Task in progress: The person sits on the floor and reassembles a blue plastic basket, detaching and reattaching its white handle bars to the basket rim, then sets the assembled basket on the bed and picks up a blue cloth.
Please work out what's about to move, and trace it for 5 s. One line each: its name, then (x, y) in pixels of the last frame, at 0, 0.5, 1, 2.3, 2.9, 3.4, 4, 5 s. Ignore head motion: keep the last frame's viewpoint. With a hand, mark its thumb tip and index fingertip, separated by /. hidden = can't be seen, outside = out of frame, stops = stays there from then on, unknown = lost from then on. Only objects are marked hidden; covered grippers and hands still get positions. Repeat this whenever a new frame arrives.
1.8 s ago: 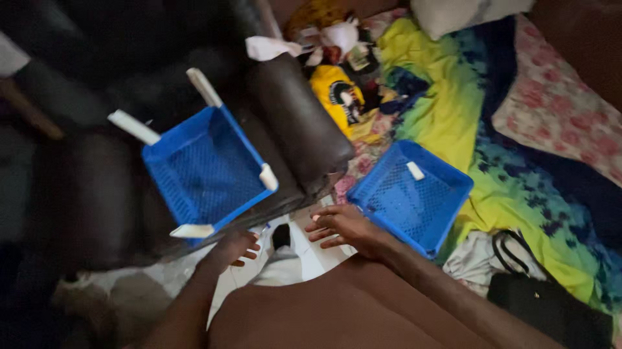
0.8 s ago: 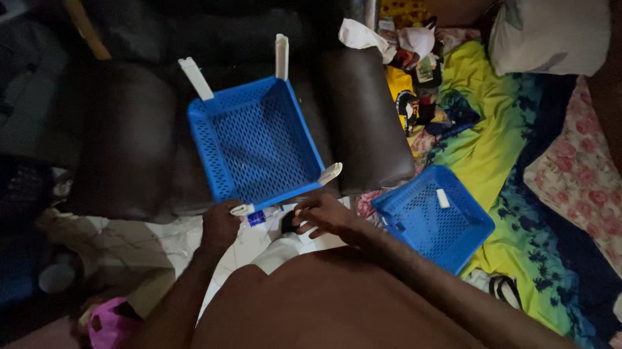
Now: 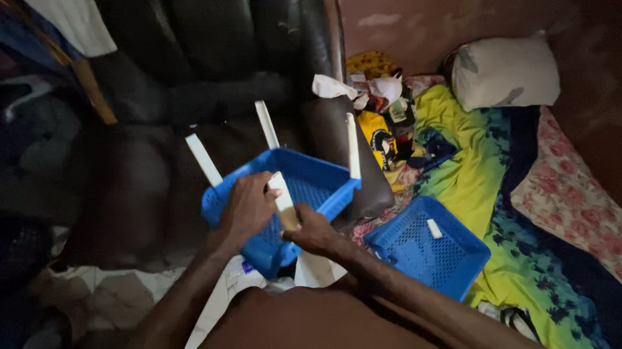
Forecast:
blue perforated plastic basket: (282, 204) (286, 199) (333, 191) (383, 135) (401, 133) (397, 133) (403, 146) (401, 162)
white plastic basket bar: (284, 202) (378, 188) (463, 187) (410, 228) (398, 233) (395, 225) (412, 235) (417, 250)
white plastic basket bar: (204, 160) (273, 106) (330, 83) (489, 118) (502, 136) (500, 126) (515, 138) (514, 164)
white plastic basket bar: (354, 145) (421, 219) (476, 234) (368, 247) (355, 241) (362, 244) (363, 249) (361, 273)
left hand: (280, 190)/(272, 185) (374, 156)/(372, 143) (324, 136)/(274, 122) (346, 140)/(350, 116) (376, 137)/(370, 125) (371, 135)/(365, 122) (373, 144)/(364, 132) (372, 151)/(363, 140)
right hand: (283, 236)/(296, 216) (324, 212)/(317, 206) (403, 180)/(378, 175) (375, 215)/(356, 202) (354, 184)/(337, 206) (348, 183)/(342, 213) (348, 192)/(347, 225) (344, 190)/(345, 236)

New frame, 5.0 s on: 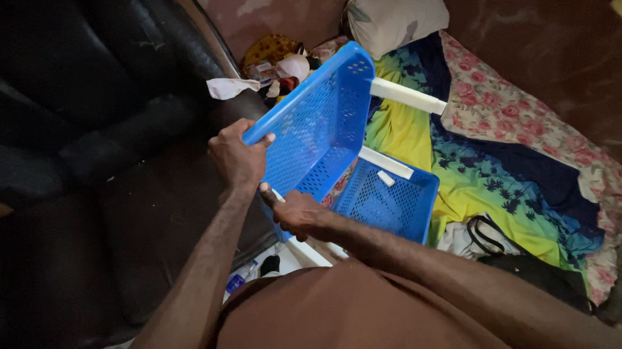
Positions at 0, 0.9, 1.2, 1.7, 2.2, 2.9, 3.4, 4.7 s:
blue perforated plastic basket: (313, 134) (296, 111) (284, 116) (283, 116) (283, 116) (283, 124) (280, 150) (279, 175)
white plastic basket bar: (303, 221) (324, 219) (355, 217) (408, 218) (391, 197) stops
white plastic basket bar: (408, 96) (391, 67) (376, 63) (374, 62) (373, 61) (388, 85) (387, 120) (358, 188)
white plastic basket bar: (309, 253) (304, 230) (303, 230) (307, 230) (309, 231) (298, 239) (276, 254) (290, 249)
left hand: (272, 136)/(260, 130) (255, 117)/(242, 107) (240, 126)/(228, 119) (237, 131)/(226, 125) (237, 134)/(226, 128) (233, 153)/(218, 145) (218, 173)/(205, 164) (290, 140)/(287, 106)
right hand: (261, 184)/(284, 225) (282, 199)/(296, 219) (340, 189)/(340, 199) (398, 223)/(397, 227) (405, 219)/(404, 226) (410, 144)/(390, 152) (413, 112)/(405, 142) (329, 146)/(334, 169)

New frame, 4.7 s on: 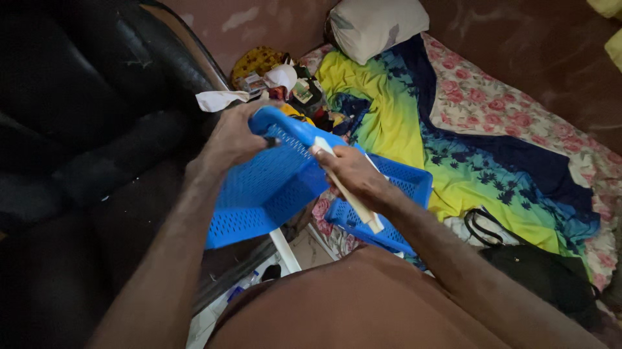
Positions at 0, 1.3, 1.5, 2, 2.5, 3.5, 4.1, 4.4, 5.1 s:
blue perforated plastic basket: (270, 179) (267, 204) (267, 204) (266, 210) (266, 212) (301, 207) (370, 186) (344, 179) (341, 192)
white plastic basket bar: (348, 186) (352, 204) (351, 201) (356, 195) (362, 212) (435, 246) hidden hidden hidden
white plastic basket bar: (286, 252) (291, 263) (291, 263) (289, 265) (289, 266) (312, 265) (348, 252) (327, 247) (314, 255)
left hand: (278, 144)/(273, 111) (264, 157)/(278, 138) (263, 155)/(275, 134) (262, 152)/(270, 134) (257, 163)/(267, 137) (290, 162)/(302, 143) (217, 212)/(221, 204) (231, 226)/(235, 225) (266, 179)/(269, 191)
right hand: (316, 147)/(324, 170) (301, 171)/(319, 189) (302, 166)/(326, 190) (315, 171)/(343, 190) (347, 182)/(367, 190) (404, 190)/(404, 170) (450, 185)/(457, 173) (415, 170)/(417, 162) (411, 192)/(412, 181)

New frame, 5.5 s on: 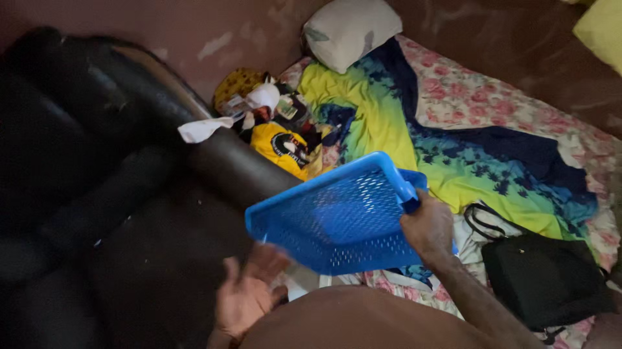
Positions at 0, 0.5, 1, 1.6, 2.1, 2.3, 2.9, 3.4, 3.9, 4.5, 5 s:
blue perforated plastic basket: (335, 218) (320, 227) (318, 240) (315, 238) (309, 233) (302, 235) (299, 237) stops
left hand: (270, 283)/(272, 286) (265, 313)/(264, 319) (265, 314)/(264, 320) (265, 306)/(264, 313) (253, 235)/(279, 240) (259, 219)/(285, 223) (273, 216)/(295, 217) (278, 220)/(294, 218) stops
right hand: (410, 211)/(410, 192) (393, 217)/(391, 198) (389, 223)/(381, 203) (386, 224)/(379, 204) (377, 216)/(372, 195) (372, 214)/(364, 194) (367, 213)/(358, 194) (372, 215)/(363, 194) stops

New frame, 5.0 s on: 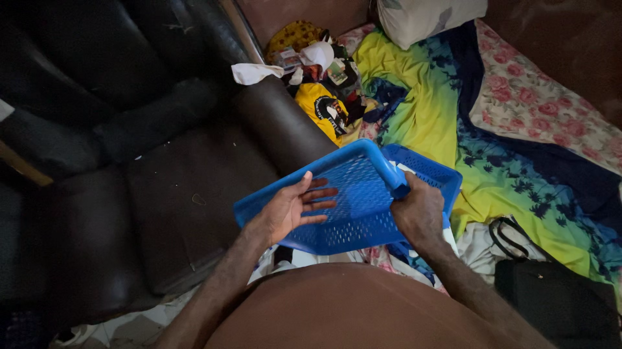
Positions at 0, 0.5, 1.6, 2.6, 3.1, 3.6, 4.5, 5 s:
blue perforated plastic basket: (326, 201) (327, 200) (407, 173) (481, 142) (492, 181) (422, 207) (354, 168) (317, 166)
white plastic basket bar: hidden hidden (302, 226) (325, 175) (405, 172) (442, 234) (460, 186) (449, 224)
left hand: (310, 176)/(323, 181) (310, 175)/(325, 181) (287, 156)/(290, 156) (346, 166)/(343, 162) (417, 190)/(404, 164) (391, 196)/(398, 128) (406, 173)/(435, 101) (391, 171)/(421, 121)
right hand: (400, 197)/(396, 175) (402, 194)/(398, 174) (490, 201)/(507, 208) (509, 211)/(502, 212) (400, 165)/(391, 174) (413, 188)/(418, 205) (426, 155)/(468, 165) (413, 164)/(434, 184)

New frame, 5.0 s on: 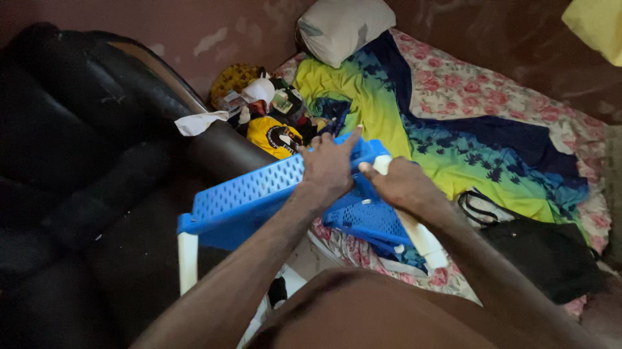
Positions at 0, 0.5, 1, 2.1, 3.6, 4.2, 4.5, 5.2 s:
blue perforated plastic basket: (277, 194) (257, 228) (259, 241) (269, 235) (293, 230) (305, 225) (307, 218) (330, 203)
white plastic basket bar: (410, 213) (378, 215) (370, 214) (379, 220) (402, 203) (389, 195) (389, 195) hidden
left hand: (347, 180)/(358, 128) (324, 199)/(323, 152) (318, 207)/(316, 165) (321, 198)/(310, 154) (285, 190)/(278, 162) (288, 197)/(285, 161) (293, 183)/(290, 161) (341, 177)/(347, 128)
right hand: (362, 168)/(388, 180) (330, 185)/(361, 196) (323, 195)/(356, 202) (334, 204)/(359, 193) (413, 215)/(410, 215) (403, 212)/(402, 212) (407, 208)/(401, 210) (390, 165)/(384, 150)

